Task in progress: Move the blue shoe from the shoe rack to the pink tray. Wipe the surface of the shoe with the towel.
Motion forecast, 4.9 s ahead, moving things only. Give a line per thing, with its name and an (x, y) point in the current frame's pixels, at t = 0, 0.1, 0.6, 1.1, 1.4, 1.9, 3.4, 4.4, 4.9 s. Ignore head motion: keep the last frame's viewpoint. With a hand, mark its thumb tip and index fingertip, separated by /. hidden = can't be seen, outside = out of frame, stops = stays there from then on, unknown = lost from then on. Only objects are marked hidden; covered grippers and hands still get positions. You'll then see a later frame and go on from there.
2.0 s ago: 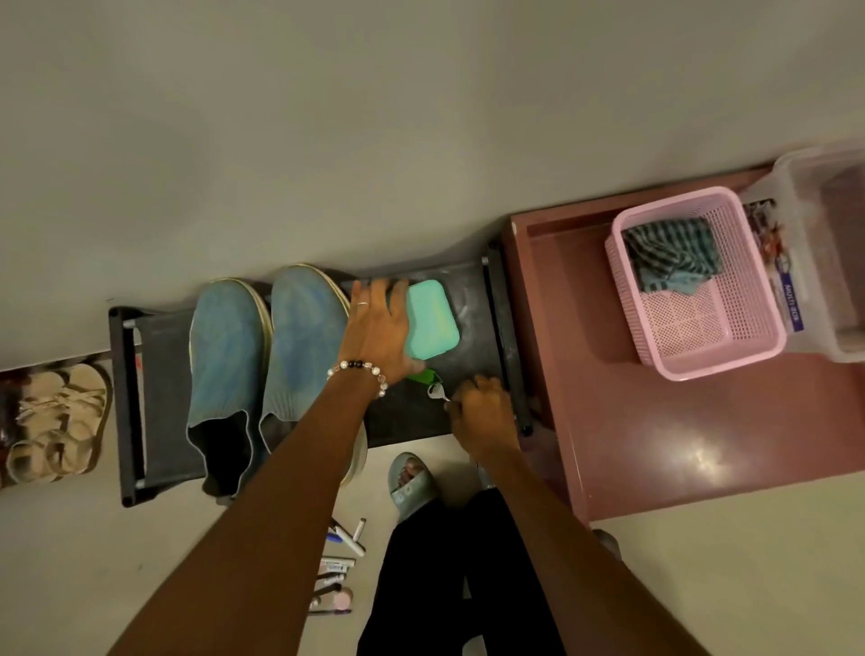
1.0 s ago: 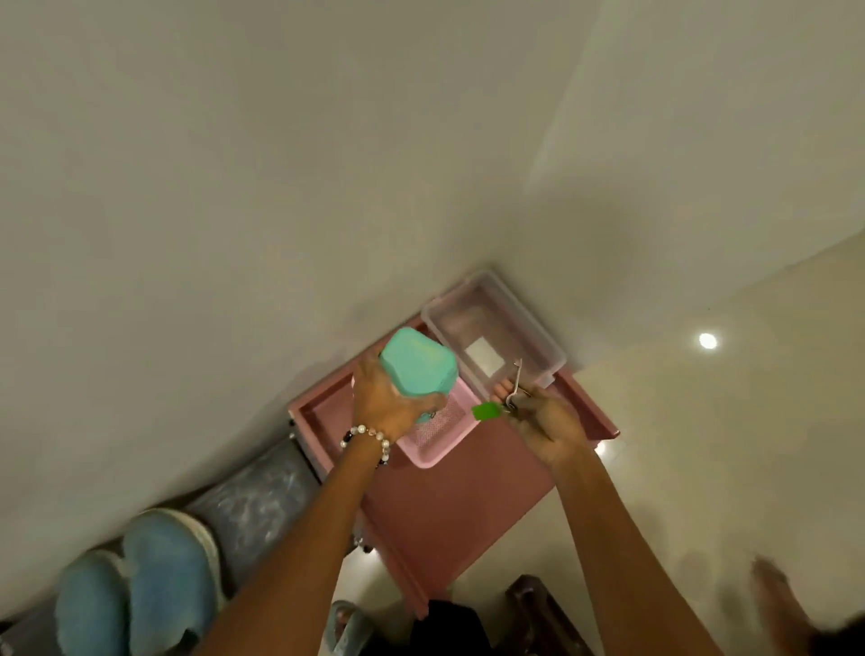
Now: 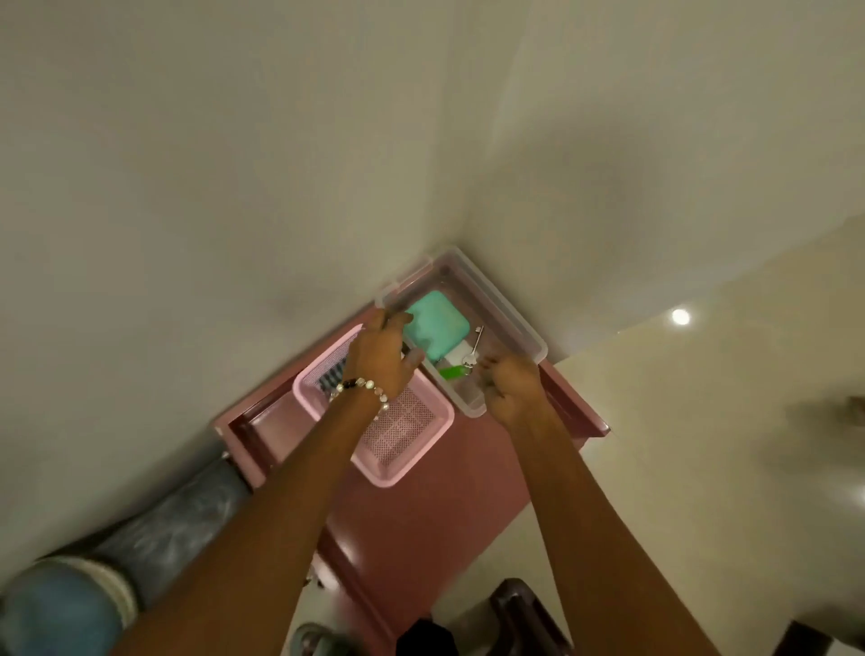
blue slip-on shoe: (65, 629) (65, 629) (65, 629) outside outside (133, 653) (440, 534) (444, 541) (444, 541)
blue checkered towel: (333, 377) (333, 377) (333, 377) (333, 377) (333, 377) (333, 377) (333, 377) (360, 427) outside
left hand: (422, 349)/(409, 315) (368, 396)/(358, 366) outside outside outside outside (399, 604)/(366, 567) (338, 598)/(337, 596) outside
right hand: (483, 378)/(476, 361) (463, 406)/(455, 380) outside outside outside outside (442, 544)/(465, 499) (368, 445)/(371, 420) outside

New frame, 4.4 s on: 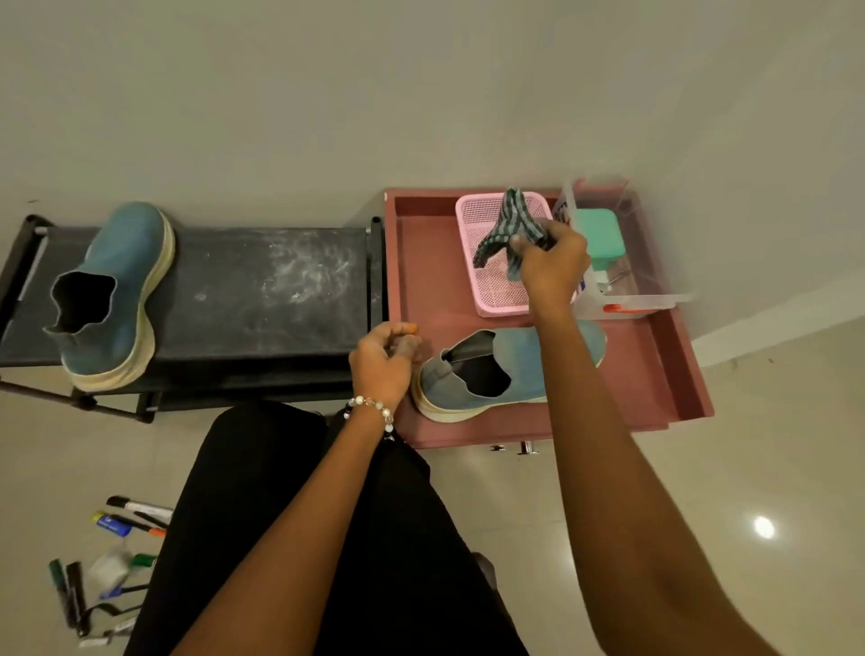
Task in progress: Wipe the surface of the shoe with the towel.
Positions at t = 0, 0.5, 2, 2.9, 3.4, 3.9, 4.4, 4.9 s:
blue checkered towel: (511, 233) (483, 453) (535, 483) (581, 473) (527, 480) (573, 504) (568, 506) (545, 451)
left hand: (413, 340)/(420, 330) (482, 429)/(483, 399) (496, 451)/(526, 452) (623, 567)/(576, 445) (513, 470)/(547, 458) (554, 487)/(542, 427) (609, 463)/(581, 429) (530, 382)/(543, 414)
right hand: (517, 237)/(529, 224) (478, 467)/(487, 442) (609, 442)/(586, 443) (652, 426)/(610, 416) (557, 515)/(546, 477) (729, 394)/(682, 371) (676, 398)/(676, 375) (693, 368)/(684, 291)

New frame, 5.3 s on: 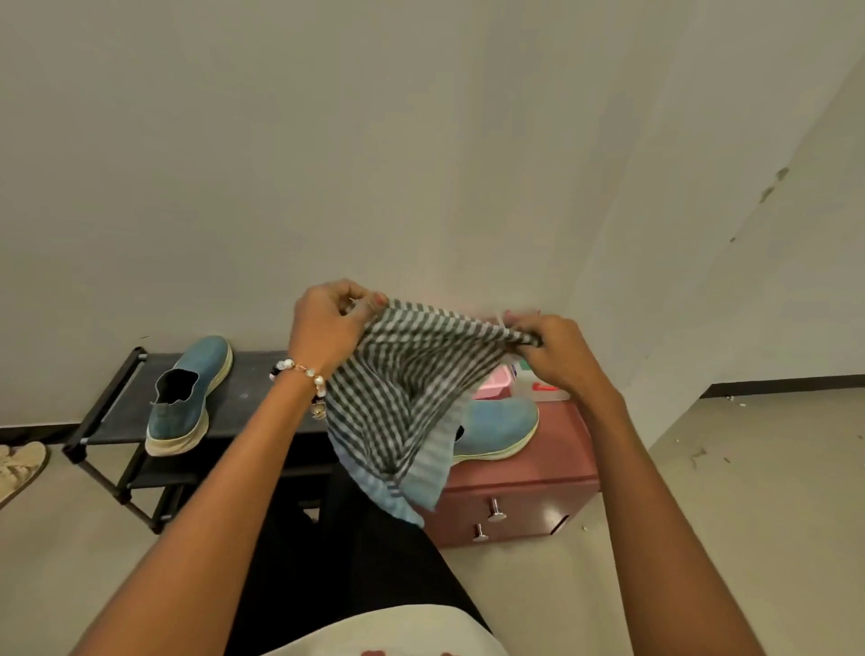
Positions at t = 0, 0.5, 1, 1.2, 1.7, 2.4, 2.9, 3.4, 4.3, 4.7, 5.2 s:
blue checkered towel: (406, 385) (458, 410) (445, 415) (470, 388) (452, 360) (454, 317) (437, 316) (420, 317) (427, 346) (432, 365) (461, 409)
left hand: (386, 291)/(378, 305) (446, 418)/(443, 382) (435, 347)/(417, 390) (422, 344)/(401, 369) (448, 324)/(462, 325) (405, 284)/(407, 281) (412, 261)/(412, 260) (387, 260)/(386, 249) (343, 317)/(333, 309) (369, 307)/(353, 322) (428, 363)/(437, 352)
right hand: (505, 348)/(503, 345) (455, 320)/(457, 321) (468, 387)/(464, 384) (522, 358)/(522, 358) (502, 363)/(489, 386) (511, 317)/(523, 314) (482, 343)/(475, 353) (469, 338)/(463, 342) (517, 329)/(525, 318) (508, 313)/(518, 312) (467, 380)/(471, 365)

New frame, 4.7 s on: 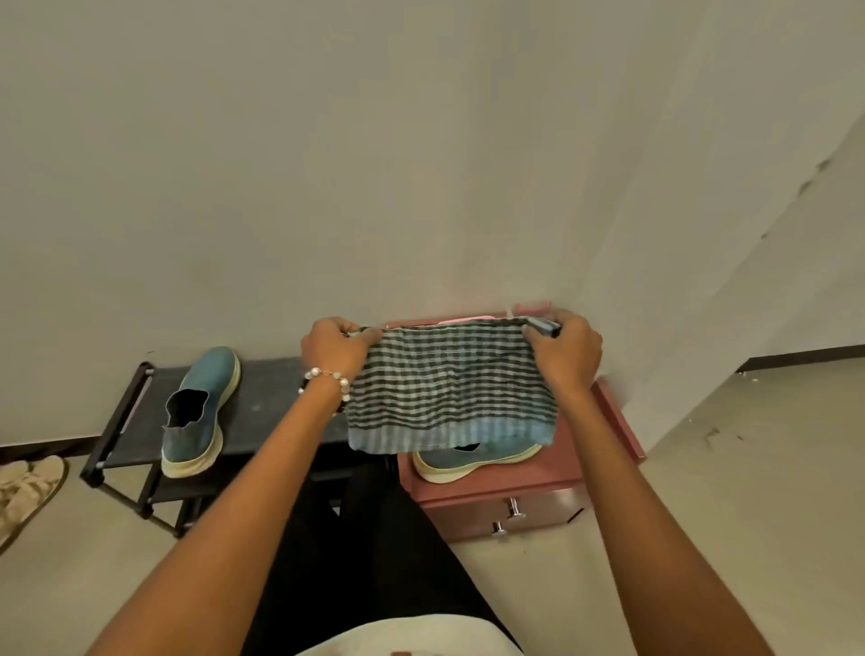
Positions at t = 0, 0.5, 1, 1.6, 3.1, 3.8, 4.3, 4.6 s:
blue slip-on shoe: (477, 457) (477, 457) (477, 457) (492, 434) (493, 433) (499, 437) (486, 436) (502, 439)
blue checkered towel: (450, 385) (483, 433) (485, 448) (445, 447) (472, 462) (481, 466) (502, 438) (470, 440)
left hand: (381, 329)/(366, 346) (447, 386)/(455, 373) (471, 434)/(462, 407) (422, 437)/(437, 422) (429, 476)/(426, 423) (433, 466)/(431, 421) (424, 444)/(434, 407) (430, 451)/(432, 407)
right hand: (526, 326)/(537, 322) (488, 402)/(491, 385) (476, 465)/(481, 451) (456, 468)/(454, 430) (443, 475)/(450, 440) (438, 474)/(443, 445) (510, 425)/(509, 415) (442, 465)/(442, 433)

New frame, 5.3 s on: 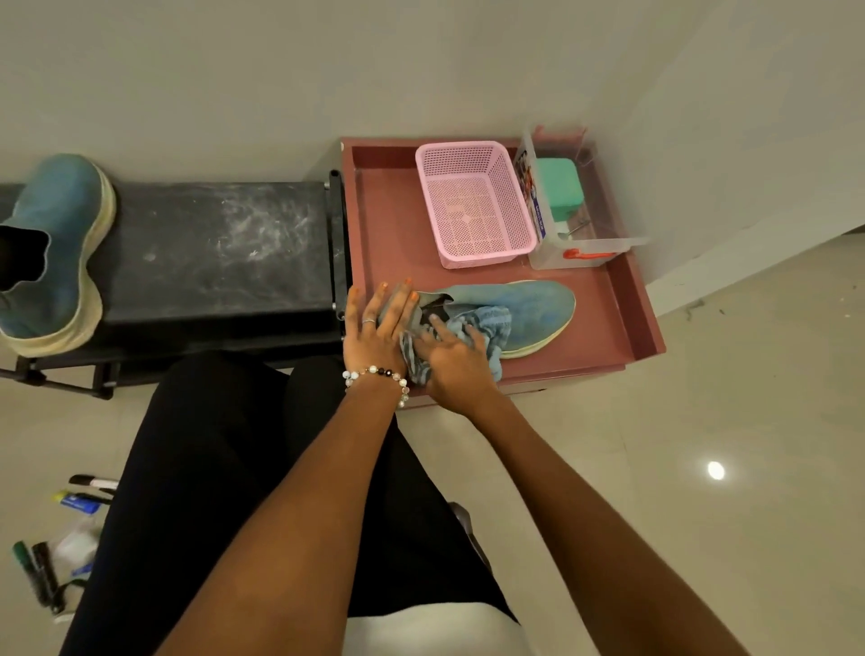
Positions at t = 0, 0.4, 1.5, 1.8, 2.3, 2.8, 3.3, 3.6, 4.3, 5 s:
blue checkered towel: (470, 334) (497, 301) (478, 345) (491, 341) (521, 346) (495, 353) (490, 353) (494, 358) (460, 344) (453, 354)
left hand: (403, 340)/(413, 286) (411, 342)/(412, 284) (399, 339)/(414, 284) (410, 343)/(415, 286) (408, 340)/(416, 283) (412, 367)/(419, 320) (395, 377)/(416, 324) (396, 378)/(420, 324) (408, 375)/(420, 327) (410, 378)/(420, 326)
right hand: (422, 366)/(409, 328) (497, 308)/(504, 296) (429, 370)/(423, 340) (433, 356)/(434, 340) (521, 335)/(504, 319) (444, 370)/(439, 330) (471, 385)/(453, 329) (443, 368)/(441, 324) (435, 365)/(430, 323) (450, 345)/(440, 317)

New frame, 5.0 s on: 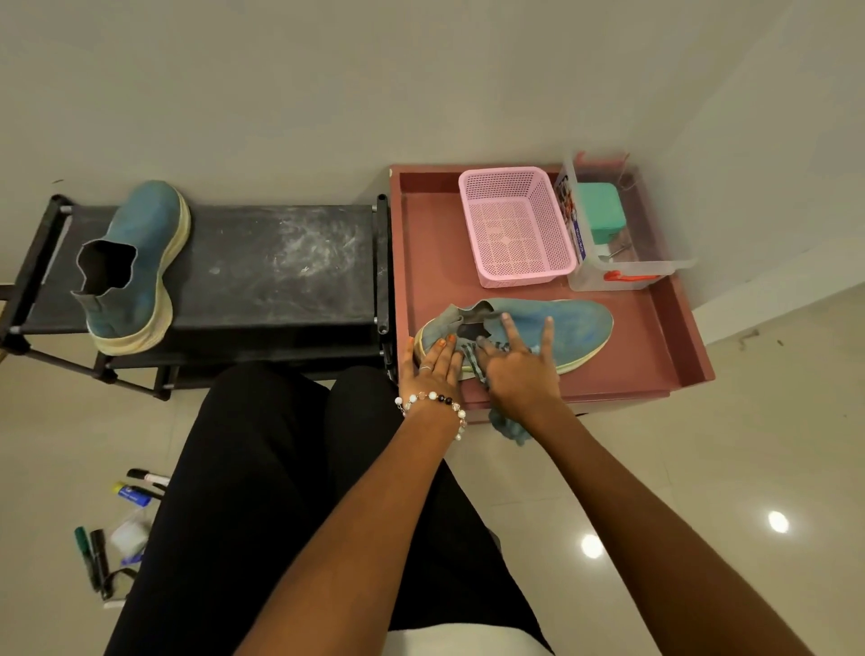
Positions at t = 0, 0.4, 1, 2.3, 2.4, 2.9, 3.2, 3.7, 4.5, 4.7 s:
blue checkered towel: (489, 372) (491, 373) (514, 376) (535, 382) (507, 376) (513, 376) (514, 375) (514, 380) (514, 375) (514, 398)
left hand: (446, 393)/(458, 343) (448, 389)/(459, 342) (451, 385)/(458, 342) (427, 363)/(447, 306) (426, 366)/(449, 308) (428, 391)/(446, 325) (426, 383)/(446, 322) (417, 389)/(446, 324) (416, 394)/(444, 324) (422, 380)/(450, 322)
right hand: (486, 362)/(477, 334) (490, 362)/(486, 334) (481, 357)/(470, 323) (564, 375)/(563, 344) (533, 363)/(537, 321) (447, 369)/(446, 332) (460, 377)/(461, 347) (471, 377)/(465, 349) (466, 380)/(456, 343) (532, 355)/(509, 337)

